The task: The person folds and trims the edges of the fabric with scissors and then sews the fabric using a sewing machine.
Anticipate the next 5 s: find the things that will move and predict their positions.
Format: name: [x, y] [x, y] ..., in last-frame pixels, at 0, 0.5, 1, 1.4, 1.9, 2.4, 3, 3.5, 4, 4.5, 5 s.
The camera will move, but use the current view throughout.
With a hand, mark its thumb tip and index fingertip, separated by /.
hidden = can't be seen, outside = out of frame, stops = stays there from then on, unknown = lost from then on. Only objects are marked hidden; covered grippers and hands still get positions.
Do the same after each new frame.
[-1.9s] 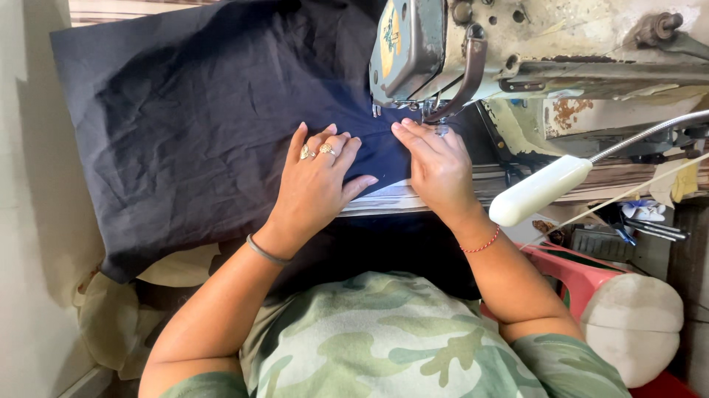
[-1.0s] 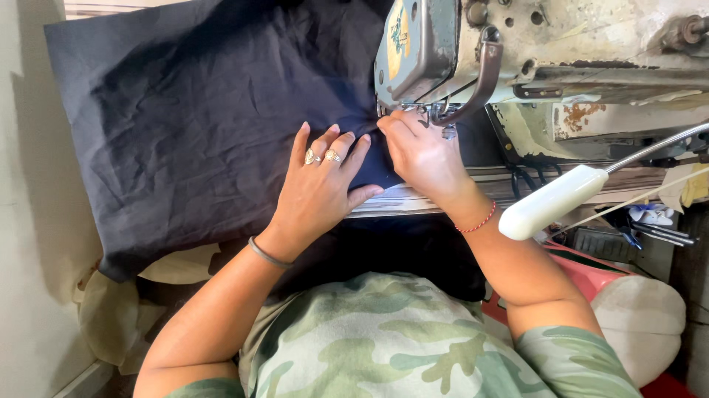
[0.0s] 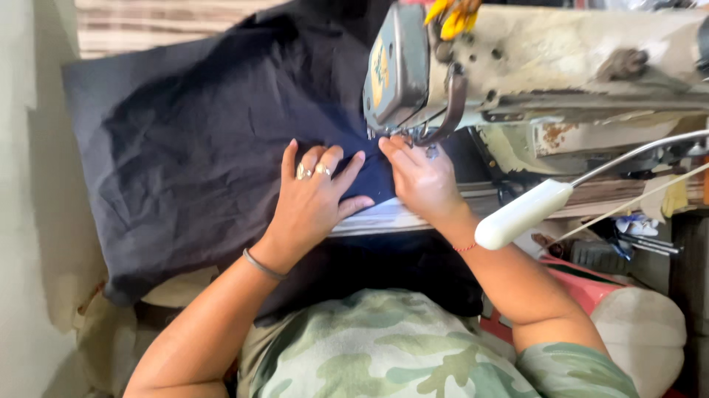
dark navy fabric piece: [244, 149] [238, 155] [259, 152] [246, 146] [243, 145] [245, 147] [245, 129] stops
left hand: [369, 201]/[359, 159] [364, 199]/[358, 158] [260, 162]/[237, 131] [369, 198]/[359, 160] [374, 203]/[363, 159] [372, 204]/[364, 162] [369, 189]/[364, 144] [396, 194]/[368, 151] [396, 196]/[372, 152] [401, 196]/[377, 151] [397, 193]/[369, 150]
right hand: [393, 154]/[380, 146] [369, 182]/[360, 150] [364, 187]/[355, 157] [373, 186]/[365, 153] [409, 174]/[402, 145] [416, 167]/[411, 150] [402, 161]/[403, 132] [414, 159]/[412, 141] [423, 153]/[418, 146] [423, 134]/[425, 139] [418, 136]/[419, 137]

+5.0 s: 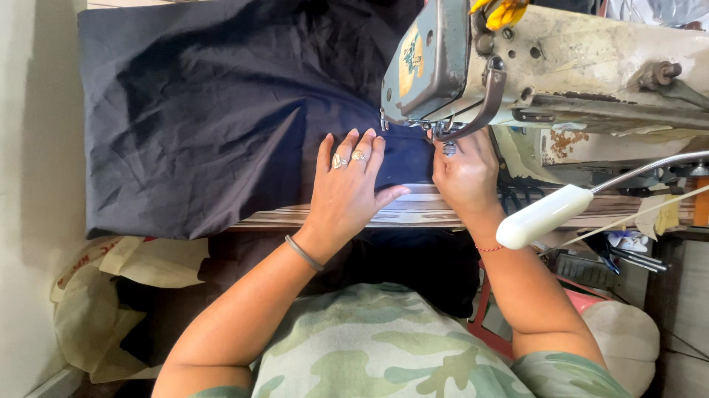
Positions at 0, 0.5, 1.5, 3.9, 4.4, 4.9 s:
left hand: [405, 188]/[381, 141] [408, 187]/[383, 136] [409, 191]/[392, 130] stops
right hand: [434, 131]/[434, 132] [421, 145]/[423, 130] [418, 144]/[426, 126] unknown

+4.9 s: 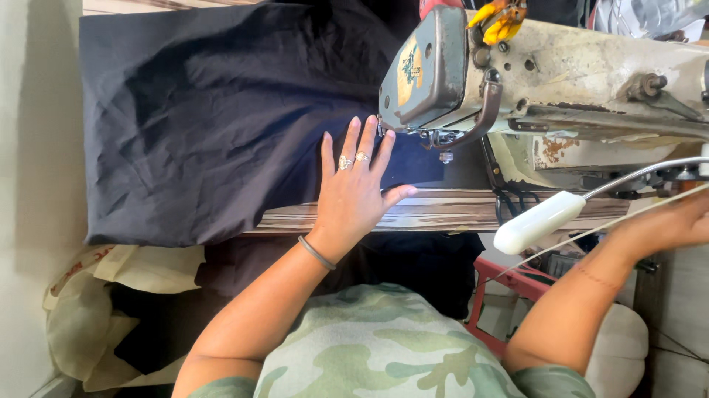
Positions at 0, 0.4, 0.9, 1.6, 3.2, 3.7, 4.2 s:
dark navy fabric piece: [254, 115] [258, 116] [258, 116] [255, 118] [270, 120] [270, 116] [275, 125]
left hand: [416, 189]/[391, 132] [408, 178]/[385, 141] [397, 172]/[385, 140] [367, 188]/[366, 159] unknown
right hand: outside [403, 133]/[409, 127] [391, 137]/[393, 133] [401, 152]/[390, 136] [406, 158]/[400, 138] [409, 159]/[402, 140] [388, 229]/[384, 203]

